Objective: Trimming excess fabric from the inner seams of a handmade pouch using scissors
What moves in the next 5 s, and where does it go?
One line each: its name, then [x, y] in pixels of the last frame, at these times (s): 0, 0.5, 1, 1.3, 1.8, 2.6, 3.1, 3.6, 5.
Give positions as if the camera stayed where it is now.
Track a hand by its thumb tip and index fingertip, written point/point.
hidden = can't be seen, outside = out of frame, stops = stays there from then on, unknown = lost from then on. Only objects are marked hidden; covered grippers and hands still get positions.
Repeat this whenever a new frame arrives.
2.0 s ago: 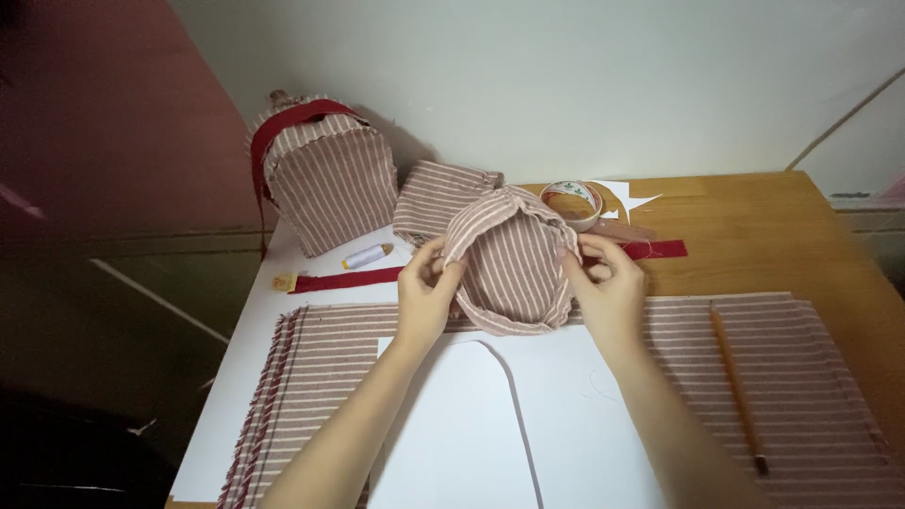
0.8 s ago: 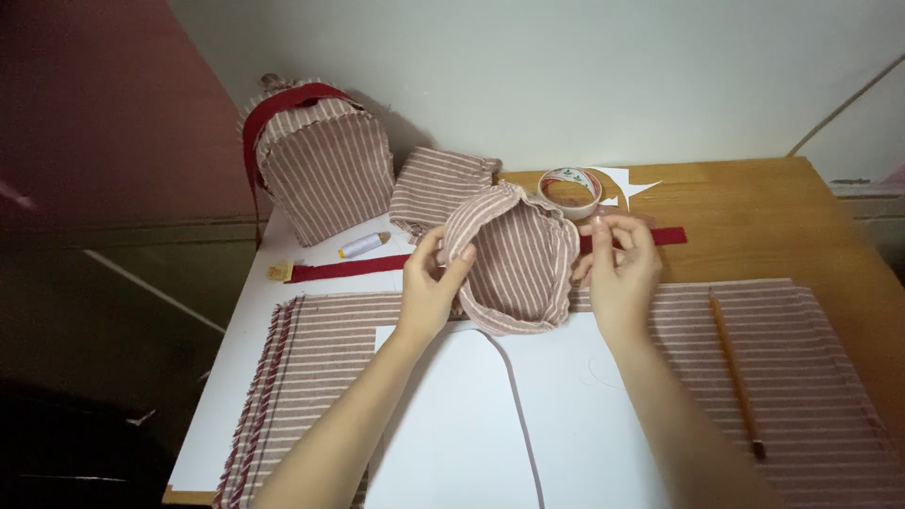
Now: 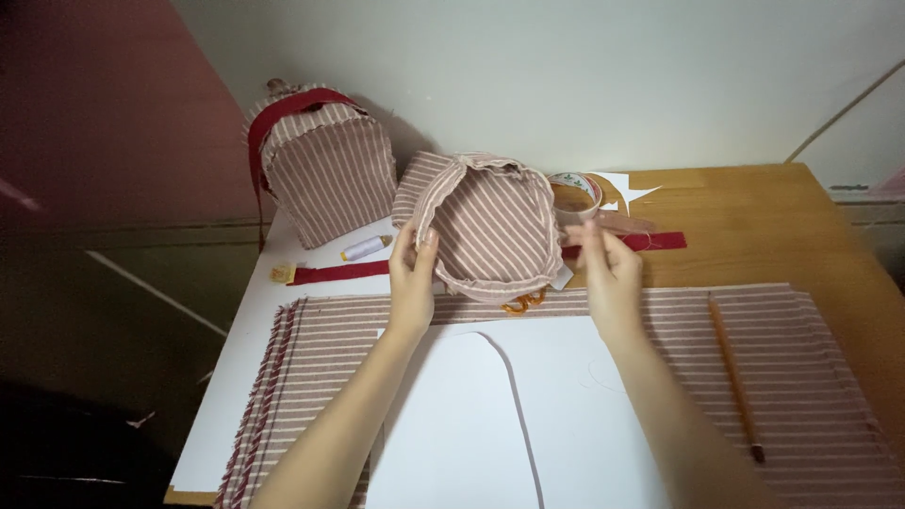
round striped fabric pouch: [489, 229] [499, 221] [505, 201] [495, 204] [484, 208] [499, 215] [523, 222] [525, 214] [540, 202]
left hand: [430, 226]/[427, 206] [446, 232]/[429, 203] [471, 247]/[449, 209] [461, 254]/[437, 209] [463, 240]/[433, 210] [454, 259]/[447, 226] [499, 270]/[463, 205] [511, 271]/[459, 203] [481, 252]/[467, 243]
right hand: [591, 227]/[568, 233] [549, 255]/[562, 224] [539, 258]/[564, 210] [524, 267]/[548, 212] [524, 272]/[546, 214] [531, 262]/[544, 240] [544, 254]/[556, 249] [556, 247]/[565, 231] [530, 259]/[535, 234]

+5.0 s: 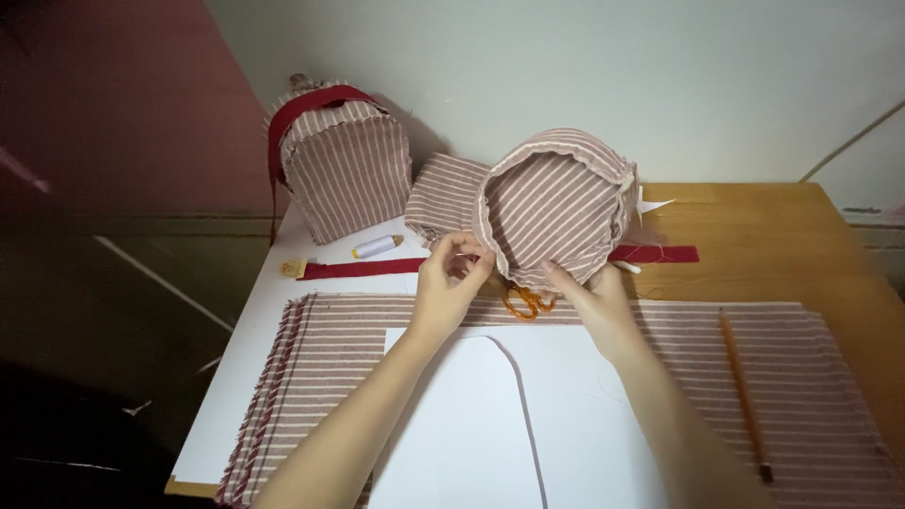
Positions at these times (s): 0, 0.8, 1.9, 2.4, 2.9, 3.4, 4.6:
round striped fabric pouch: [557, 209] [574, 228] [530, 265] [532, 308] [532, 325] [532, 330] [514, 296]
left hand: [495, 256]/[481, 247] [491, 257]/[485, 241] [452, 237]/[468, 225] [476, 249]/[488, 228] [471, 245]/[510, 262] [481, 257]/[508, 267] [450, 233]/[481, 239]
right hand: [544, 265]/[550, 241] [600, 234]/[646, 220] [605, 254]/[600, 227] [594, 258]/[565, 257] [588, 266]/[575, 230] [584, 268]/[562, 236] [572, 267]/[551, 244]

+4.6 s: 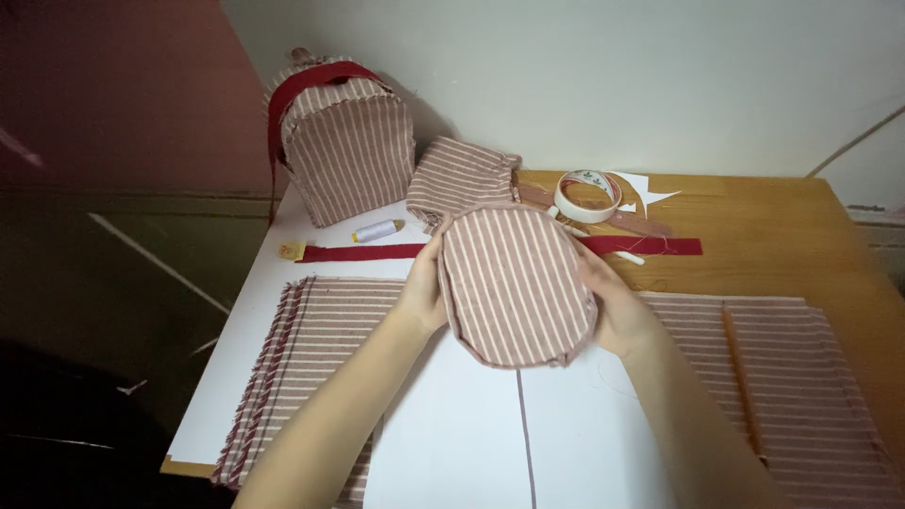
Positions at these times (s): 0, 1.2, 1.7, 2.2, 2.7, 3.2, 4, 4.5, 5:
round striped fabric pouch: [518, 286] [535, 240] [545, 243] [544, 237] [542, 237] [542, 236] [541, 242] [542, 250] [549, 242]
left hand: [455, 219]/[486, 226] [506, 241]/[480, 195] [516, 264]/[485, 199] [520, 262]/[477, 196] [519, 260]/[478, 200] [522, 266]/[472, 195] [517, 260]/[471, 193] [494, 247]/[480, 198] [501, 262]/[487, 212]
right hand: [579, 258]/[557, 234] [552, 262]/[596, 212] [553, 260]/[619, 201] [553, 264]/[617, 202] [548, 259]/[608, 204] [530, 272]/[608, 198] [544, 264]/[614, 191] [584, 245]/[606, 196] [582, 252]/[614, 195]

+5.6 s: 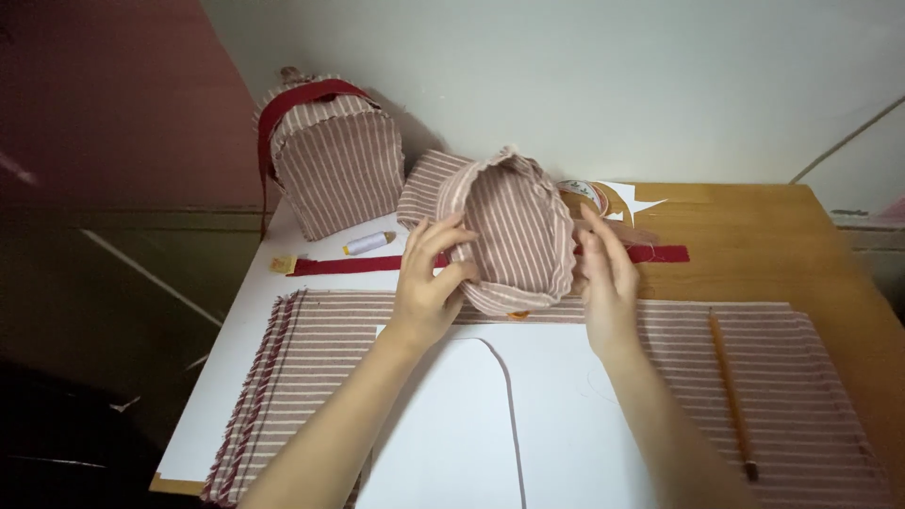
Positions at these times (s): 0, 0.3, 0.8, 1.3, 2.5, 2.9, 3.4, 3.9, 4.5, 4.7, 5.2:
round striped fabric pouch: [509, 233] [523, 243] [533, 254] [537, 249] [516, 211] [523, 213] [528, 227] [523, 241] [529, 231] [524, 230] [529, 241]
left hand: [475, 262]/[473, 278] [476, 261]/[479, 276] [456, 244]/[463, 209] [493, 264]/[477, 225] [480, 260]/[441, 194] [497, 275]/[445, 184] [475, 261]/[445, 190] [454, 248]/[441, 208] [479, 251]/[468, 225] [464, 247]/[457, 228] [470, 266]/[460, 230]
right hand: [591, 244]/[586, 211] [564, 252]/[584, 214] [600, 244]/[597, 210] [601, 247]/[603, 211] [546, 269]/[579, 224] [543, 266]/[574, 229] [539, 277]/[558, 247] [532, 277]/[547, 249] [548, 247]/[574, 247] [554, 249]/[584, 223] [567, 246]/[599, 218]

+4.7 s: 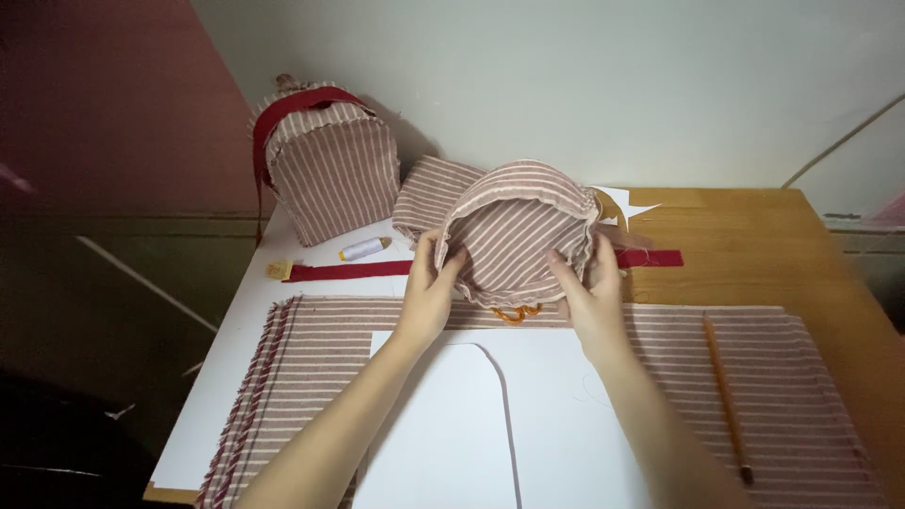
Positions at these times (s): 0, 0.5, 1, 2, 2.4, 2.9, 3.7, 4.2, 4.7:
round striped fabric pouch: [519, 235] [525, 246] [527, 244] [510, 241] [509, 246] [505, 258] [517, 215] [502, 221] [499, 225]
left hand: [460, 252]/[453, 233] [466, 270]/[456, 235] [464, 270]/[460, 230] [446, 253]/[418, 201] [454, 253]/[443, 215] [459, 250]/[448, 222] [476, 276]/[459, 220] [465, 268]/[450, 224] [464, 276]/[453, 231]
right hand: [549, 254]/[579, 227] [562, 251]/[594, 223] [564, 254]/[577, 232] [556, 274]/[583, 247] [567, 250]/[568, 241] [556, 256]/[574, 225] [550, 267]/[584, 227] [536, 279]/[572, 221] [533, 278]/[568, 224]

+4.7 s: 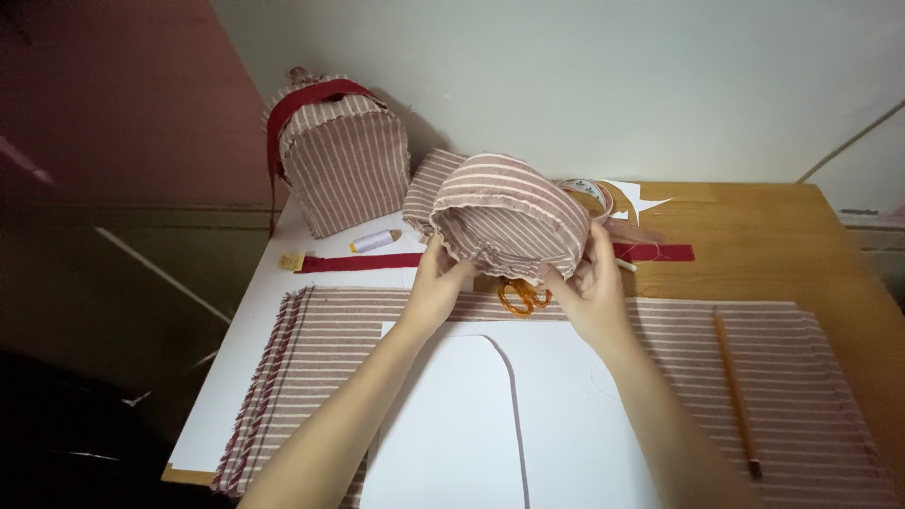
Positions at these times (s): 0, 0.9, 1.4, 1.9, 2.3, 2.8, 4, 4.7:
round striped fabric pouch: [509, 218] [507, 226] [507, 228] [503, 223] [524, 224] [534, 229] [536, 216] [505, 208]
left hand: [474, 268]/[463, 224] [473, 267]/[467, 230] [472, 263]/[469, 229] [474, 257]/[464, 225] [477, 249]/[471, 218] [469, 240]/[479, 233] [473, 235]/[471, 221] [445, 225]/[443, 207]
right hand: [542, 271]/[578, 217] [545, 272]/[574, 217] [545, 272]/[574, 219] [539, 272]/[568, 217] [550, 260]/[582, 224] [586, 242]/[592, 235] [567, 246]/[595, 215] [543, 266]/[582, 216]

